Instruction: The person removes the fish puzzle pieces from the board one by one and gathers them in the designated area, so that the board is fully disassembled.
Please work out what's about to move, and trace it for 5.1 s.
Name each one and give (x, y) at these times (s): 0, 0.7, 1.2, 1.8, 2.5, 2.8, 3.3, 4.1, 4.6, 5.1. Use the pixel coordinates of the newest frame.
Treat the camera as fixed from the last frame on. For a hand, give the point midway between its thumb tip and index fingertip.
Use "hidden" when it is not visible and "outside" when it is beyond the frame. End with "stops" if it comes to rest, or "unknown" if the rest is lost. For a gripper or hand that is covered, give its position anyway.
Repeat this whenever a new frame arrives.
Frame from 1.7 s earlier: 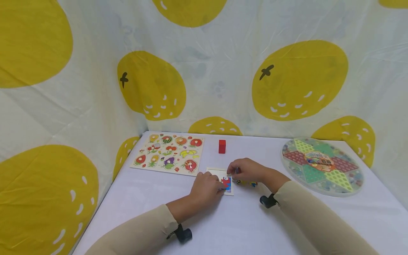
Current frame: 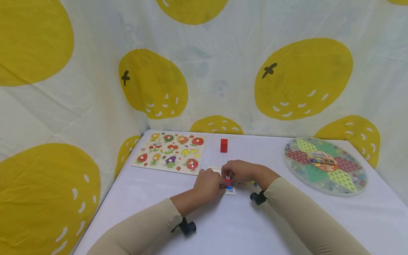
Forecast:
red jigsaw piece: (228, 181) (228, 180) (237, 180) (252, 180) (265, 182) (269, 182) stops
left hand: (231, 190) (230, 191) (230, 190) (230, 190) (230, 190) (230, 191) (230, 192) (230, 194) (226, 194) (216, 194)
right hand: (231, 183) (232, 179) (241, 177) (253, 177) (266, 179) (270, 179) (269, 181) (265, 181) (254, 178) (233, 179)

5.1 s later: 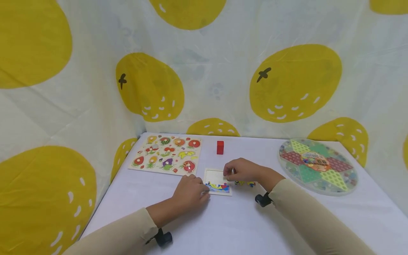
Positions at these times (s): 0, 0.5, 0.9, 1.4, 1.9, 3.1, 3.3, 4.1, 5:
blue corner jigsaw piece: (209, 186) (209, 186) (209, 186) (208, 186) (209, 186) (209, 186) (209, 186) (210, 185) (223, 185)
right hand: (230, 180) (216, 184) (212, 186) (211, 188) (213, 189) (213, 189) (213, 189) (214, 185) (228, 182)

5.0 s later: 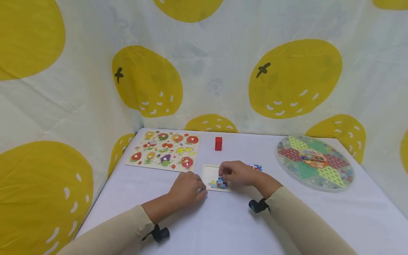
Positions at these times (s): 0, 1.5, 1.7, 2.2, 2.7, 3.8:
blue corner jigsaw piece: (221, 181) (236, 188) stops
left hand: (210, 193) (213, 194) (216, 195) (219, 197) stops
right hand: (226, 178) (240, 185) (236, 184) (218, 184) stops

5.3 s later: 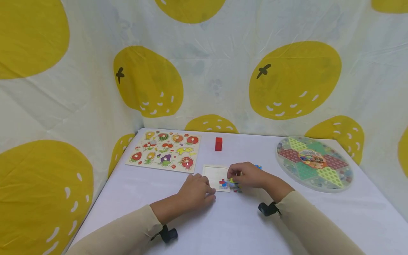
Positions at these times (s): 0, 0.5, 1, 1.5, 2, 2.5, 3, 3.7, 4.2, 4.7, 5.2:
yellow and blue jigsaw piece: (233, 183) (243, 184) (249, 189) (249, 190) hidden hidden hidden hidden hidden (250, 190) (250, 190)
red and blue corner jigsaw piece: (223, 184) (223, 184) (223, 184) (223, 184) (223, 184) (223, 184) (224, 185) (224, 184) (226, 184) (234, 185) (253, 184)
left hand: (219, 197) (219, 197) (220, 197) (220, 196) (228, 198) stops
right hand: (235, 180) (248, 183) (251, 188) (250, 186) (232, 183) (227, 186) (228, 187) (228, 187) (229, 183) (237, 183) (257, 183)

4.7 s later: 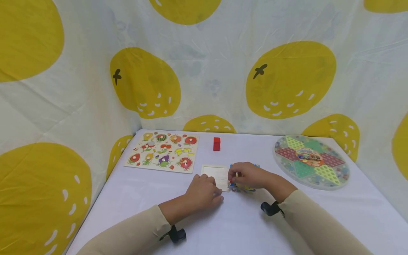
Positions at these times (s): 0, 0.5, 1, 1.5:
red and blue corner jigsaw piece: (233, 184) (252, 183) (264, 188) (263, 189)
right hand: (236, 182) (255, 182) (266, 187) (268, 183)

